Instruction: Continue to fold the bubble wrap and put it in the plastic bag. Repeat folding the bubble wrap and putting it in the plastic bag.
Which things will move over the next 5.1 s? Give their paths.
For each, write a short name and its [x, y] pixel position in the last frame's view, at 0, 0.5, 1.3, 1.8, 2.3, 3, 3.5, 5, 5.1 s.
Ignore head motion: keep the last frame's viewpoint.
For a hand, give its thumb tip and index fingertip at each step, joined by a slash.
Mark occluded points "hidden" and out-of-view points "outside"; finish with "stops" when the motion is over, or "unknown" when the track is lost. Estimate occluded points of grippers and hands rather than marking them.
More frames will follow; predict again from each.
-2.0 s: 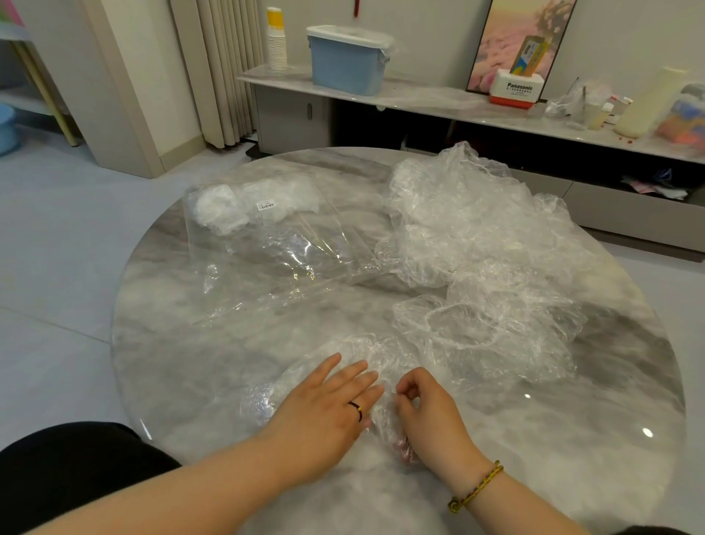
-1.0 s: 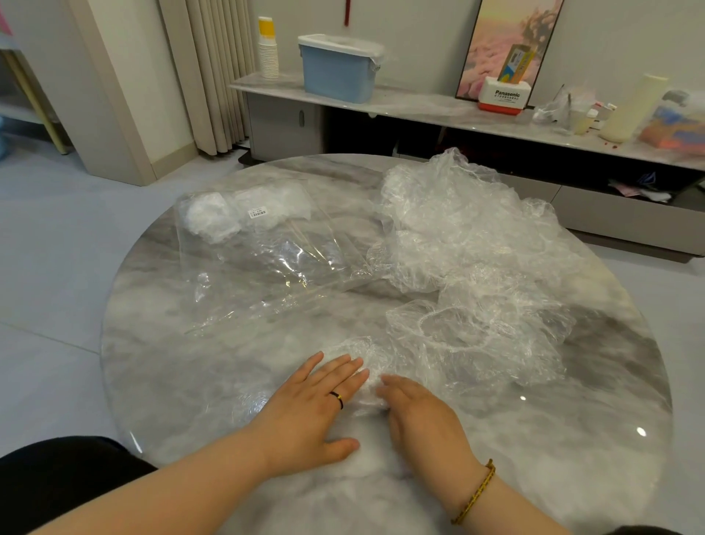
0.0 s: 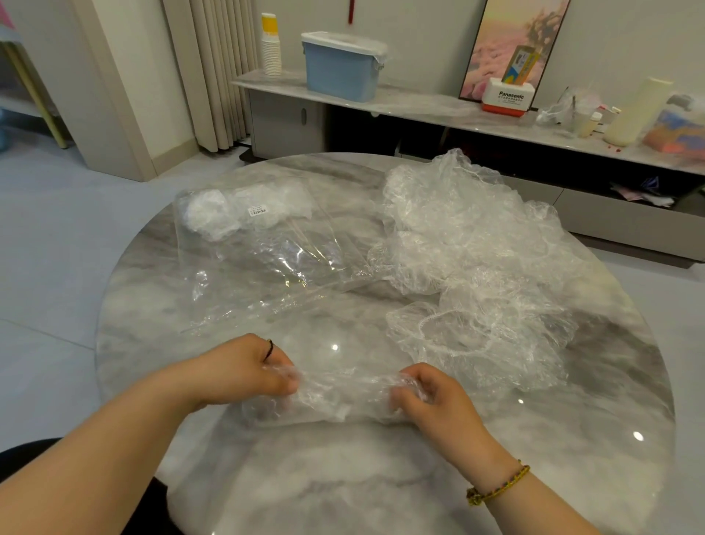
clear crinkled plastic wrap: [339, 397] [336, 389] [341, 388] [355, 387] [348, 394] [355, 300] [345, 385] [341, 372] [342, 375]
left hand: [301, 383]/[301, 387] [360, 379]/[344, 398] [358, 403]/[355, 340] [358, 363]/[352, 338] [342, 392]/[321, 374] [336, 334]/[333, 305] [337, 408]/[321, 420] [346, 394]/[340, 331] [347, 394]/[341, 330]
right hand: [387, 391]/[389, 391] [387, 364]/[410, 324] [362, 371]/[362, 387] [381, 396]/[384, 371] [389, 360]/[390, 372] [359, 344]/[366, 358] [349, 412]/[367, 429] [353, 376]/[356, 364] [351, 386]/[351, 376]

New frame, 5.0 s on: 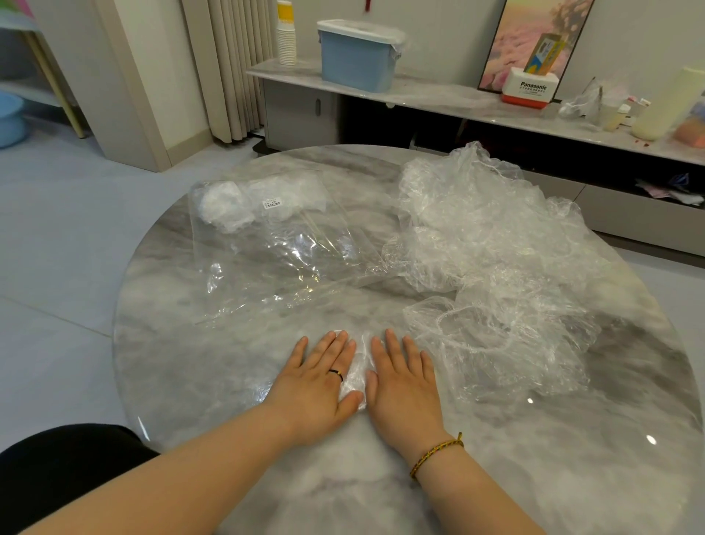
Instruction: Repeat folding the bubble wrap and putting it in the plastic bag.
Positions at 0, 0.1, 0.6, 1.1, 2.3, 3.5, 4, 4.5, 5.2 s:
clear crinkled plastic wrap: [355, 370] [356, 372] [355, 371] [344, 344] [294, 264] [283, 209] [297, 218] [288, 218] [280, 206]
clear plastic bag with label: [282, 242] [282, 242] [282, 242] [282, 242] [264, 232] [312, 252] [317, 253] [310, 249] [305, 246]
left hand: [361, 393]/[354, 327] [361, 393]/[355, 327] [361, 401]/[362, 330] [341, 345]/[329, 357] [248, 303]/[243, 248] [250, 275]/[264, 208] [254, 272]/[252, 209] [245, 273]/[252, 205] [214, 269]/[228, 196]
right hand: [367, 374]/[369, 361] [364, 384]/[364, 373] [378, 394]/[369, 405] [346, 345]/[354, 351] [309, 261]/[304, 260] [298, 211]/[280, 204] [318, 207]/[326, 202] [281, 224]/[280, 192] [278, 223]/[282, 193]

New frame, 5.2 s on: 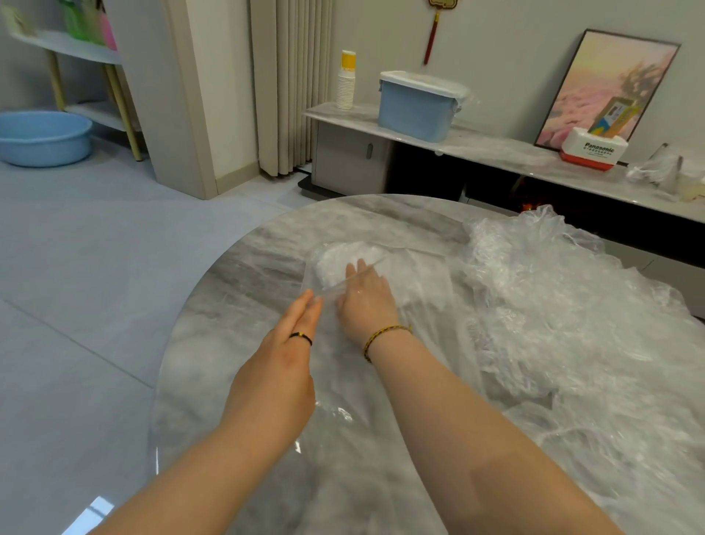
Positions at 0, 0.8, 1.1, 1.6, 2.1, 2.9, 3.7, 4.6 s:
clear crinkled plastic wrap: [350, 271] [332, 276] stops
clear crinkled plastic wrap: [573, 458] [559, 439] [557, 443] [509, 491] [470, 471] [473, 470] [469, 489] [471, 484]
clear plastic bag with label: [380, 325] [374, 316] [390, 336] stops
left hand: [284, 357]/[311, 271] [318, 434]/[337, 395] [411, 496]/[411, 462] outside outside outside outside outside/[488, 528]
right hand: [344, 289]/[351, 255] outside/[535, 510] [564, 503]/[563, 523] outside outside outside outside/[522, 518] outside/[525, 471]

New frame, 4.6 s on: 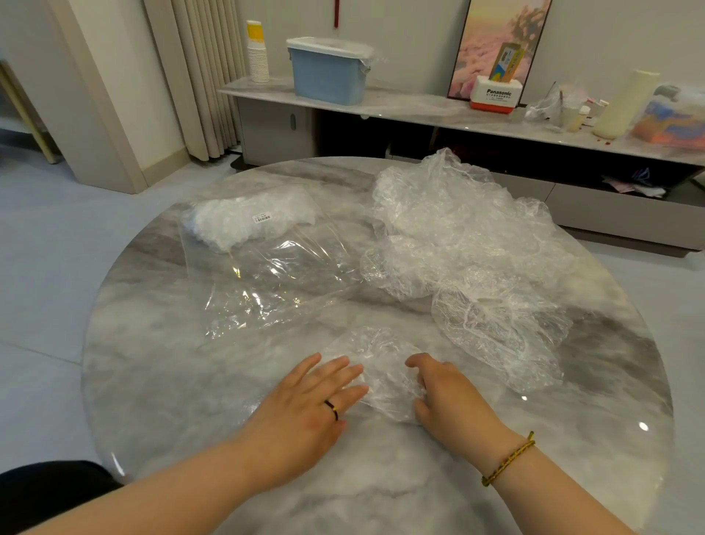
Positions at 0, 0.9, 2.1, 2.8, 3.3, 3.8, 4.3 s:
clear crinkled plastic wrap: [372, 373] [372, 360] [368, 396] [366, 390] [366, 388] [387, 399] [359, 356]
left hand: [343, 416]/[357, 382] [332, 411]/[346, 383] [368, 393]/[359, 391] [358, 413]/[350, 381] [364, 413]/[368, 340] [382, 379]/[383, 340] [353, 358]/[331, 351]
right hand: [414, 384]/[397, 346] [419, 394]/[388, 376] [405, 357]/[402, 360] [378, 366]/[374, 394] [376, 379]/[377, 403] [420, 375]/[427, 365] [412, 341]/[420, 331]

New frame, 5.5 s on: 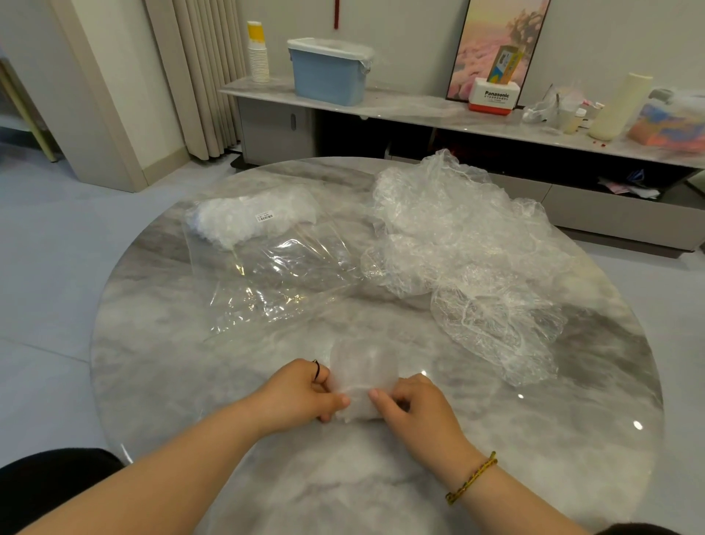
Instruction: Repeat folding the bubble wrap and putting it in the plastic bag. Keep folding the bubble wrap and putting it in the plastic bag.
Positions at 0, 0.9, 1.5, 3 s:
clear crinkled plastic wrap: [362, 381] [353, 388] [353, 387] [376, 376]
left hand: [347, 398]/[334, 404] [356, 385]/[334, 393] [356, 429]/[352, 345] [243, 286]/[240, 292]
right hand: [358, 386]/[395, 417] [365, 386]/[355, 347] [360, 384]/[352, 365] [384, 347]/[384, 360]

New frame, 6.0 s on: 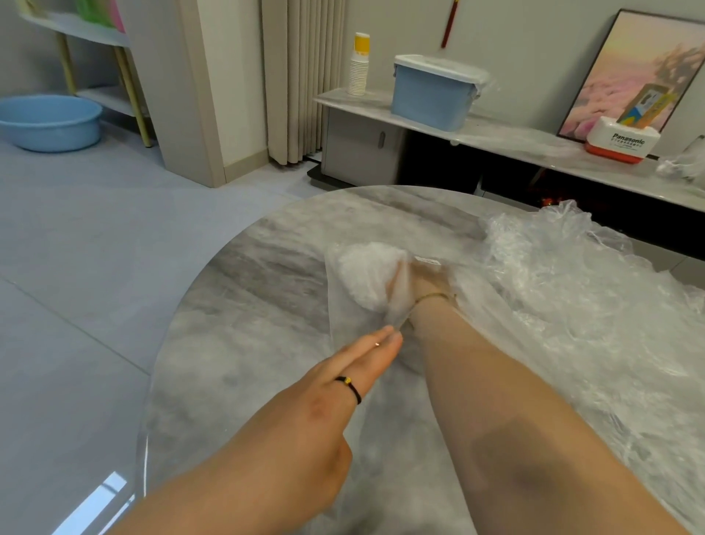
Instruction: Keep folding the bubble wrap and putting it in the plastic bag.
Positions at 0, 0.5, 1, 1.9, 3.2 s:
clear crinkled plastic wrap: [413, 281] [403, 271] [388, 262] stops
clear crinkled plastic wrap: [666, 480] [666, 480] [666, 480] [579, 470] [468, 503]
clear plastic bag with label: [413, 331] [401, 330] [388, 322] [424, 351] [424, 351]
right hand: [394, 274]/[400, 274] [380, 274]/[394, 242] [419, 388]/[398, 370] outside outside

